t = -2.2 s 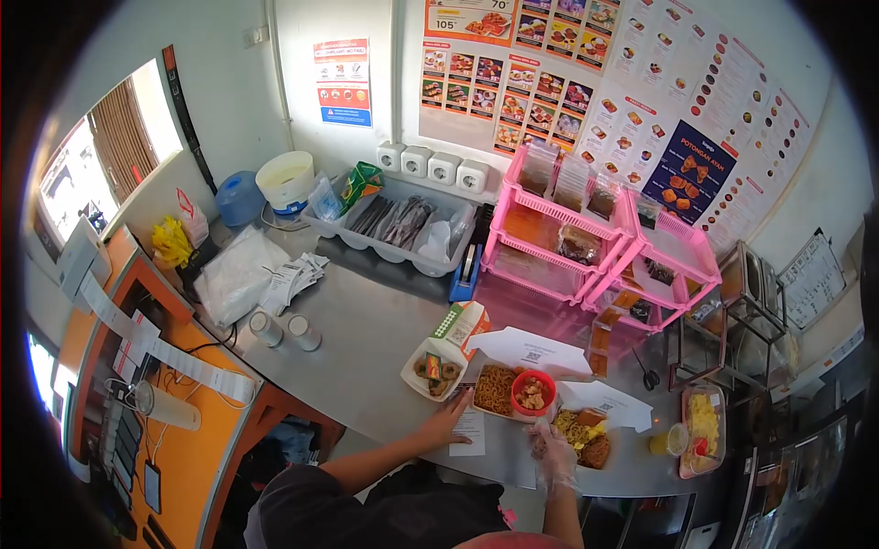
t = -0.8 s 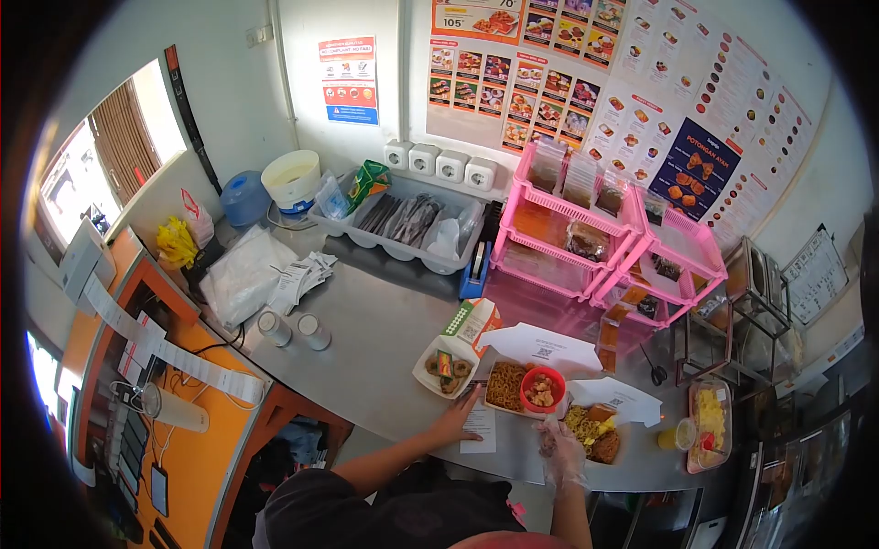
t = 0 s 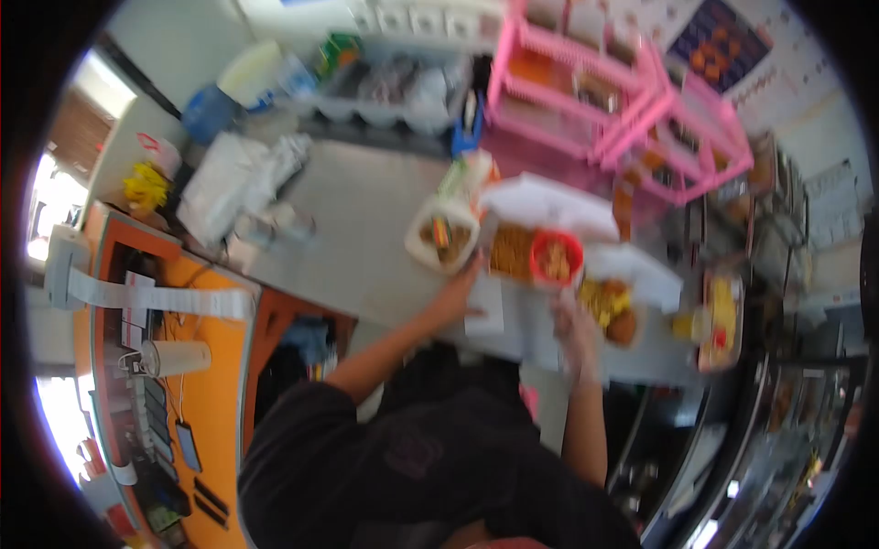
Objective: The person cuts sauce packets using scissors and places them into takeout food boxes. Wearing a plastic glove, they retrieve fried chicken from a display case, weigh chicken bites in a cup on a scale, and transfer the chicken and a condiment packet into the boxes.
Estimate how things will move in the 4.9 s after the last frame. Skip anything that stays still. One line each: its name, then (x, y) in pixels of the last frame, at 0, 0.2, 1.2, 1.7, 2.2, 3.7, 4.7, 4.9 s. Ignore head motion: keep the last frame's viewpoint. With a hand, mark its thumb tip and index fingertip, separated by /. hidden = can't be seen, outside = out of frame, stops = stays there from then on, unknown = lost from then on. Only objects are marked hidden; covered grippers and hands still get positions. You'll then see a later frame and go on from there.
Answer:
red measuring cup with clear handle: (555, 258) (559, 261) (560, 268) (585, 314) (652, 456) outside stops
portion of fried chicken bites: (554, 261) (558, 265) (558, 270) (584, 316) (651, 457) outside stops
left hand: (485, 315)/(480, 252) (487, 316)/(481, 254) (404, 378)/(398, 373) (466, 398)/(472, 383) (499, 432)/(488, 422) (619, 456)/(616, 450) (619, 461)/(617, 455) (623, 466)/(621, 461)
right hand: (570, 301)/(560, 304) (569, 303)/(557, 309) (570, 309)/(555, 317) (599, 361)/(583, 369) (638, 494)/(629, 493) outside outside outside

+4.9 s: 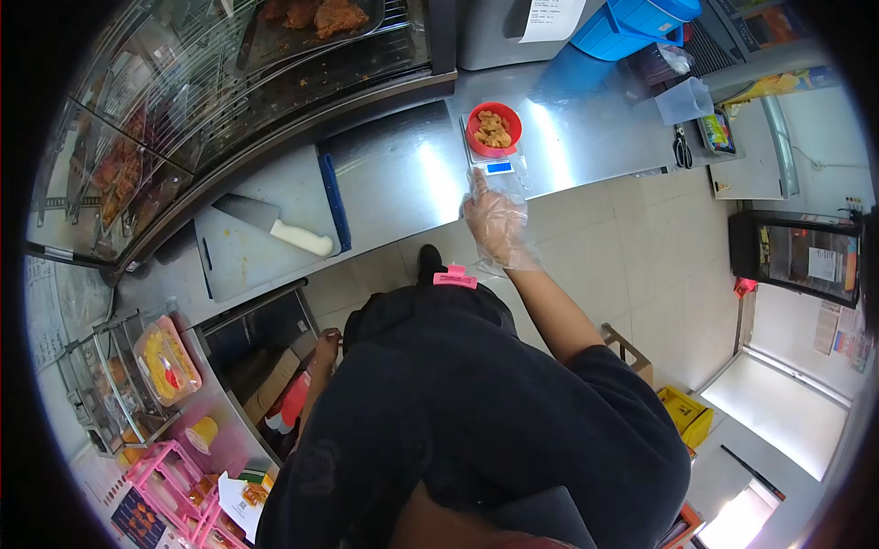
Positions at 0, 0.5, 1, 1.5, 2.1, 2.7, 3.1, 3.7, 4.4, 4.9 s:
sliding glass display case door: (113, 176) (113, 176) (113, 176) (103, 179) (108, 128) (122, 86) (118, 102) stops
left hand: (335, 330)/(333, 328) (182, 312)/(193, 311) (74, 272)/(70, 269) (53, 258)/(47, 267) (68, 231)/(62, 227) (93, 221)/(75, 208) (138, 275)/(125, 258) (142, 283)/(134, 268) stops
right hand: (469, 198)/(479, 169) (537, 191)/(528, 192) (555, 174)/(545, 174) (395, 196)/(377, 210) (94, 250)/(104, 244) unknown

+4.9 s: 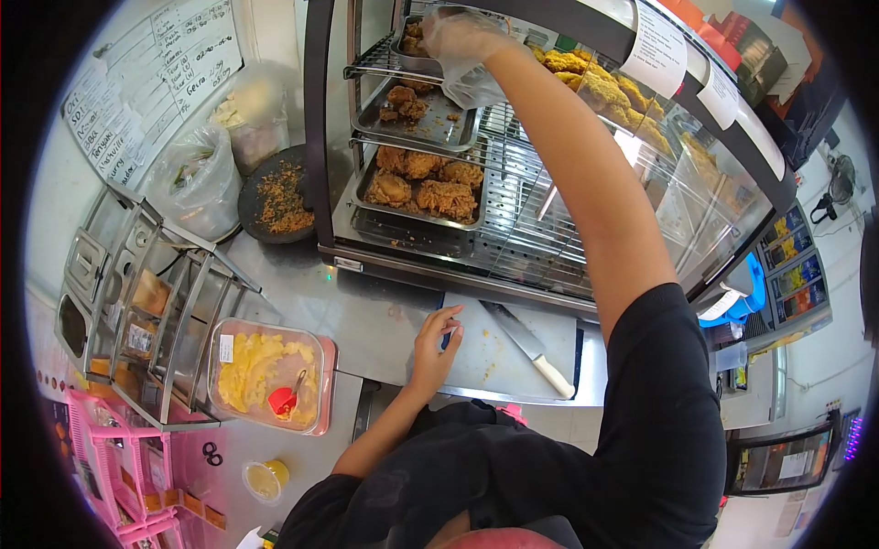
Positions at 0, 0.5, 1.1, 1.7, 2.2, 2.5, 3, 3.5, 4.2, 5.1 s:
handful of fried chicken bites: hidden (436, 34) (469, 39) (655, 340) (666, 352) stops
left hand: (461, 331)/(459, 308) (467, 330)/(465, 308) (468, 330)/(466, 310) (572, 364)/(577, 351) (633, 379)/(635, 368) (643, 375)/(643, 364) stops
right hand: (428, 63)/(433, 48) (445, 68)/(437, 45) (487, 39)/(447, 32) (681, 327)/(664, 324) (675, 351)/(675, 348) (677, 352)/(677, 349) (675, 352)/(674, 348) (688, 354)/(686, 349) (700, 361)/(694, 359) (705, 381)/(698, 384)

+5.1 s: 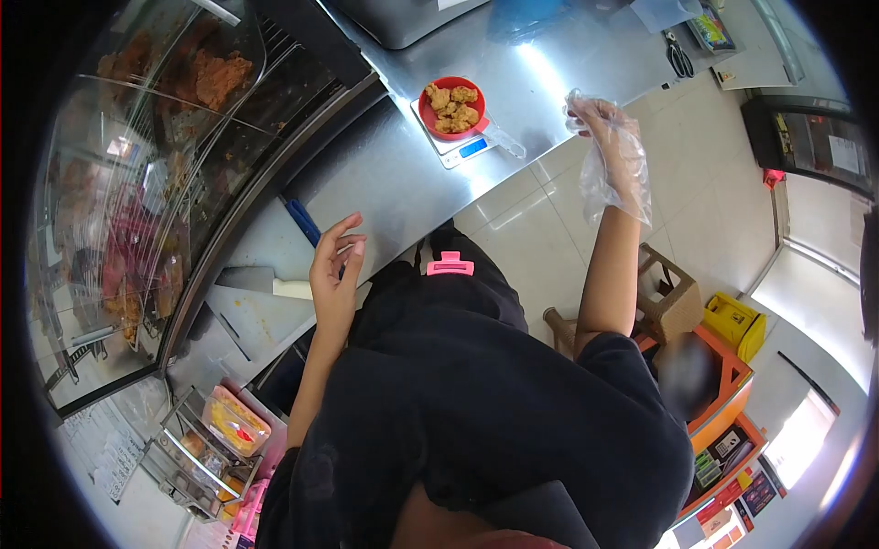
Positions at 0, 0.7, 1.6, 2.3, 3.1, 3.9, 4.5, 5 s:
red measuring cup with clear handle: (452, 108) (452, 107) (289, 418) (375, 531) (363, 539) (323, 304) (456, 104) (371, 168)
portion of fried chicken bites: (453, 117) (454, 112) (291, 454) (381, 537) (389, 540) hidden hidden hidden
handful of fried chicken bites: (444, 99) (445, 96) (284, 444) (377, 534) (383, 530) hidden hidden hidden
left hand: (360, 245)/(356, 218) (379, 224)/(378, 199) (318, 470)/(309, 471) (400, 529)/(405, 533) (400, 531)/(402, 531) (328, 480)/(313, 474) (268, 398)/(253, 383) (202, 386)/(192, 375)
right hand: (577, 102)/(574, 107) (513, 128)/(515, 138) (308, 464)/(315, 446) (384, 535)/(383, 529) (380, 537)/(375, 534) (349, 373)/(352, 366) (469, 147)/(466, 151) (197, 324)/(194, 287)

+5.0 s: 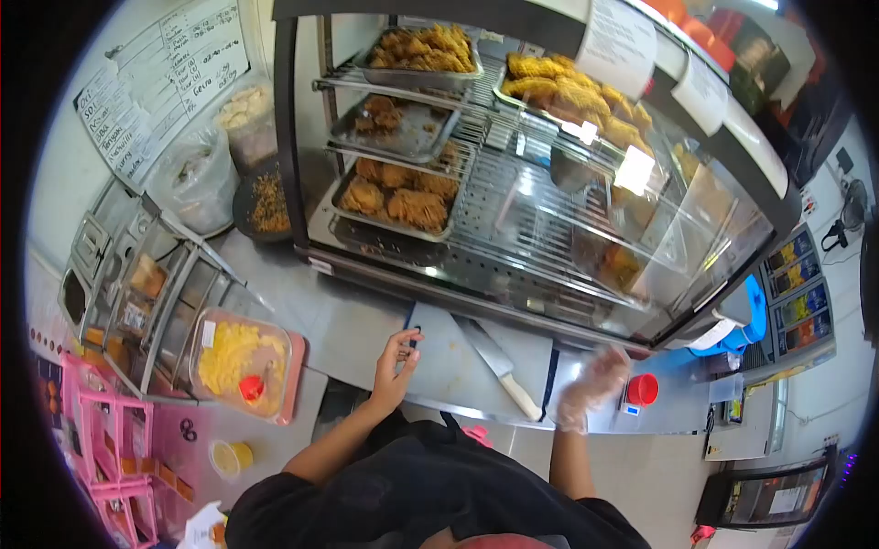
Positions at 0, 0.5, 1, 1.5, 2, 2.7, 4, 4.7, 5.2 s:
sliding glass display case door: (611, 206) (611, 206) (611, 206) (611, 206) (611, 206) (611, 206) (611, 206) (611, 206) (616, 253)
few fried chicken bites: hidden hidden hidden hidden (475, 42) (485, 194) (654, 388) (662, 389) hidden
left hand: (417, 355)/(414, 335) (347, 312)/(352, 296) (335, 309)/(342, 294) (336, 314)/(343, 299) (347, 314)/(353, 300) (386, 314)/(394, 303) (582, 398)/(576, 389) (607, 407)/(601, 399) (585, 289)/(574, 263)
right hand: (621, 368)/(614, 351) (435, 39)/(447, 36) (459, 43)/(460, 50) (462, 24)/(463, 29) (478, 7)/(473, 12) (497, 178)/(461, 159) (672, 391)/(674, 382) (675, 397)/(673, 387) (657, 381)/(657, 380)

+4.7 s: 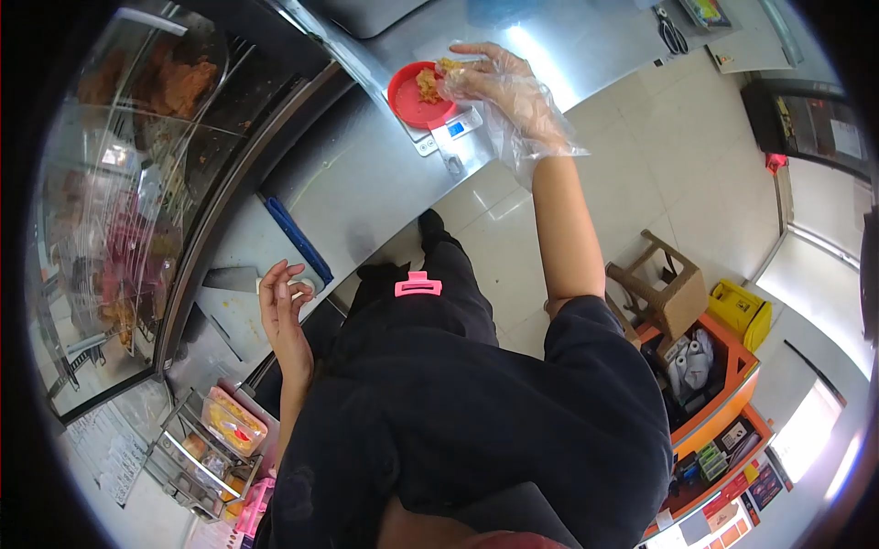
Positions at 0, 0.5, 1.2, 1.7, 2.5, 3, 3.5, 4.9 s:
sliding glass display case door: (124, 158) (72, 269) (69, 273) (81, 273) (96, 302) (120, 282) (97, 341) (97, 341)
few fried chicken bites: (439, 75) hidden hidden (130, 377) (316, 153) (408, 92) (422, 95) (423, 90)
left hand: (281, 283)/(284, 261) (104, 346)/(93, 344) (84, 341)/(80, 344) (88, 348)/(85, 355) (104, 372)/(102, 378) (108, 380)/(115, 399) (169, 330)/(165, 320) (448, 142)/(450, 142)
right hand: (456, 76)/(456, 52) (407, 78)/(409, 73) (343, 138)/(350, 119) (131, 416)/(119, 390) (304, 190)/(321, 173) (394, 110)/(413, 94) (487, 146)/(485, 128) (532, 177)/(532, 166)

